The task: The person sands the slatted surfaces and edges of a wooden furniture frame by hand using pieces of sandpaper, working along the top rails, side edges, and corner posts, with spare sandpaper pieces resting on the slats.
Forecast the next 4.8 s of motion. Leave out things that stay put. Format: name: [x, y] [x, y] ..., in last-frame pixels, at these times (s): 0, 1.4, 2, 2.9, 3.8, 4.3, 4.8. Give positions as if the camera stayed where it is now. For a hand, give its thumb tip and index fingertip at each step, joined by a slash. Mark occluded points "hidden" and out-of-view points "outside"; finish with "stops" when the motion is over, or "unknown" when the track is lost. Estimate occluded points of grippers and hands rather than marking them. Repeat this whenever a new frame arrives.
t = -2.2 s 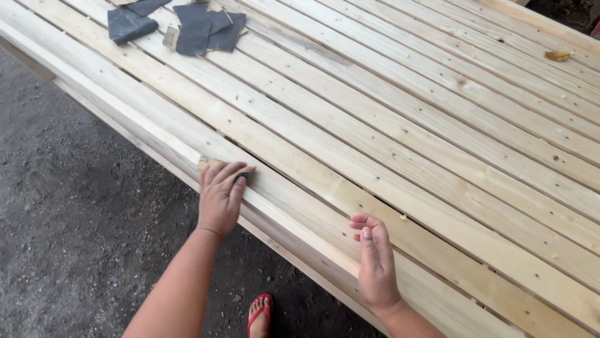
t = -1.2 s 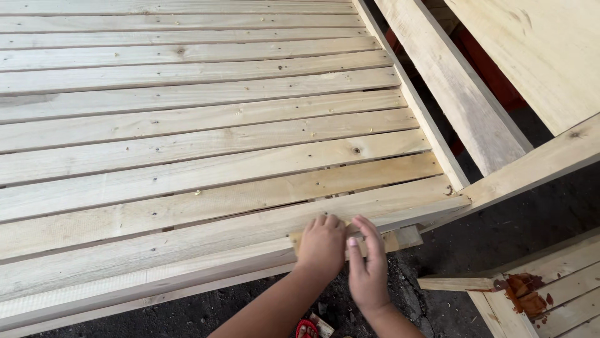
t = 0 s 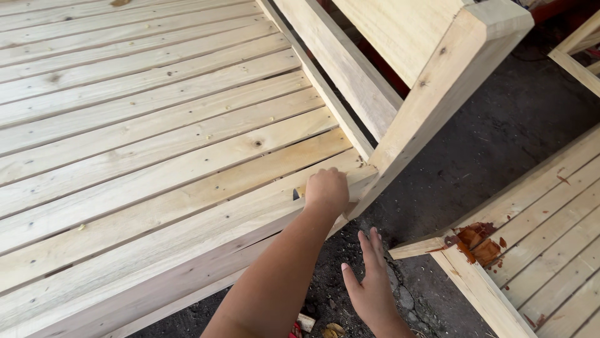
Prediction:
tan-backed sandpaper piece: [319, 188] [26, 327] outside outside outside outside outside
left hand: [338, 189]/[338, 188] [75, 296]/[75, 298] [20, 319]/[23, 321] outside outside outside outside
right hand: [345, 265]/[362, 232] [205, 297]/[199, 247] [197, 293]/[199, 240] [72, 336]/[79, 274] outside outside outside

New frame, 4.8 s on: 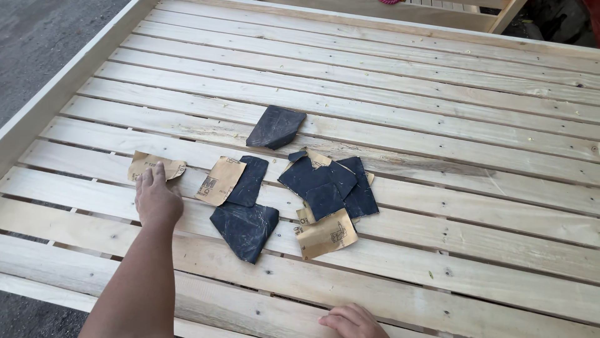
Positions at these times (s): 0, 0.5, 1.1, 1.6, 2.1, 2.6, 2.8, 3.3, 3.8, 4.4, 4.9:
tan-backed sandpaper piece printed 101: [156, 169] [275, 214] outside [391, 325] outside outside outside outside outside outside outside
left hand: [174, 179]/[160, 154] [262, 190]/[268, 191] outside outside/[383, 319] outside outside outside outside outside outside outside
right hand: [332, 328]/[322, 320] [333, 313]/[334, 290] outside outside outside outside outside outside outside outside outside

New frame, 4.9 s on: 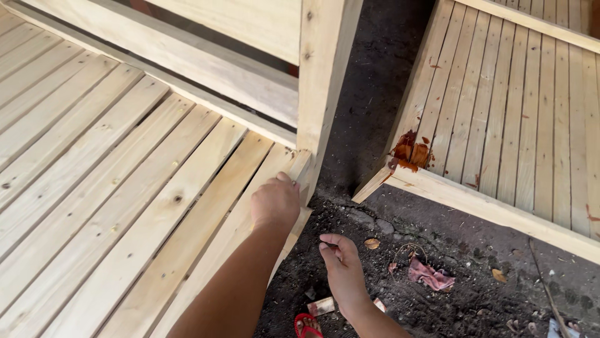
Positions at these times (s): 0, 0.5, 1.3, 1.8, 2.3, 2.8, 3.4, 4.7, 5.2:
tan-backed sandpaper piece printed 101: [276, 191] [270, 196] [185, 331] outside [279, 189] [254, 226] outside [287, 181] [247, 244]
left hand: [298, 185]/[281, 187] [294, 189]/[276, 192] outside outside [308, 170]/[287, 173] [282, 212]/[265, 212] outside [314, 166]/[296, 166] [276, 230]/[258, 229]
right hand: [323, 247]/[322, 242] [325, 253]/[323, 246] [209, 334]/[214, 314] [245, 314]/[239, 298] [348, 230]/[346, 217] [302, 242]/[304, 219] outside/[228, 287] [359, 230]/[350, 228] [291, 246]/[286, 237]

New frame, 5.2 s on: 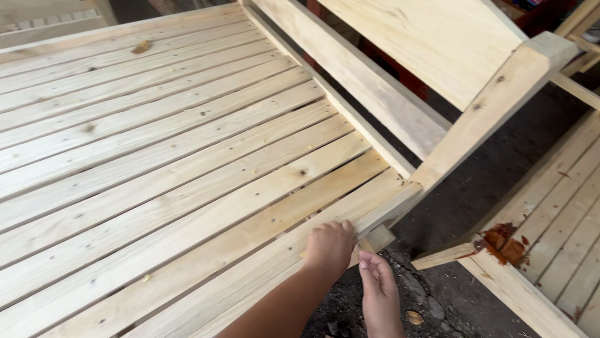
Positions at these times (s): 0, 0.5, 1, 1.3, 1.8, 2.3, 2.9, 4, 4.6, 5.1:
tan-backed sandpaper piece printed 101: [324, 242] outside outside [277, 270] [376, 206] [287, 258] outside [377, 204] [244, 288] outside
left hand: [354, 243]/[339, 235] outside outside [309, 269]/[288, 266] [408, 204]/[390, 197] [313, 262]/[297, 253] outside [411, 201]/[391, 195] [278, 287]/[263, 281] outside
right hand: [363, 263]/[360, 254] outside/[156, 322] [208, 320]/[208, 306] [313, 283]/[315, 269] [438, 291]/[441, 282] [335, 288]/[345, 267] [259, 294]/[272, 280] [445, 279]/[426, 271] [269, 273]/[266, 259] outside

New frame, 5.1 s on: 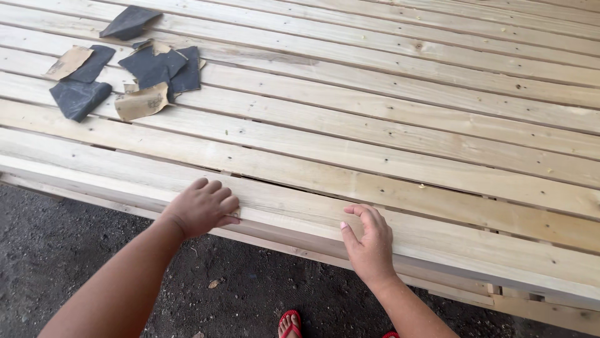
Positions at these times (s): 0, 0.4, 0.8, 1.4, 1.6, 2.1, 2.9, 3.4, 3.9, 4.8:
tan-backed sandpaper piece printed 101: [214, 204] [196, 200] [340, 230] [250, 213] [196, 200] [94, 181] [143, 188] [306, 219] [160, 189] outside
left hand: [240, 221]/[230, 202] [222, 195]/[219, 201] [367, 227]/[359, 224] [267, 208]/[261, 211] [213, 195]/[207, 196] [99, 173]/[101, 178] [160, 183]/[158, 184] [334, 216]/[328, 208] [175, 183]/[170, 182] outside
right hand: [345, 224]/[350, 212] [347, 217]/[352, 207] [376, 203]/[371, 194] [367, 294]/[344, 294] [315, 289]/[296, 294] [159, 245]/[156, 262] [281, 147]/[273, 153] [310, 183]/[299, 184] [190, 171]/[182, 168] [131, 171]/[128, 167]

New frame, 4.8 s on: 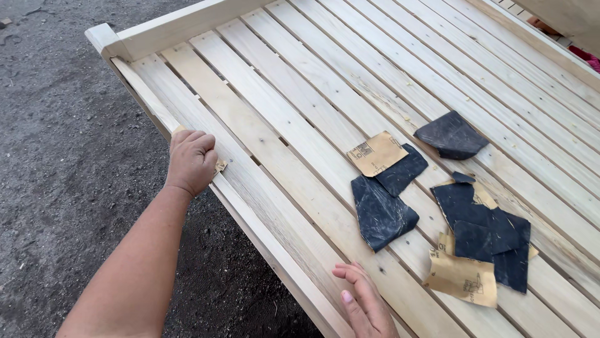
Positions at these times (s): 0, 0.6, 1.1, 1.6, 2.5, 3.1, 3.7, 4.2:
tan-backed sandpaper piece printed 101: [198, 148] outside outside [246, 206] outside outside outside outside
left hand: [215, 150]/[215, 152] outside outside [263, 209]/[269, 190] outside outside outside outside
right hand: [347, 292]/[338, 274] outside outside outside outside outside outside outside

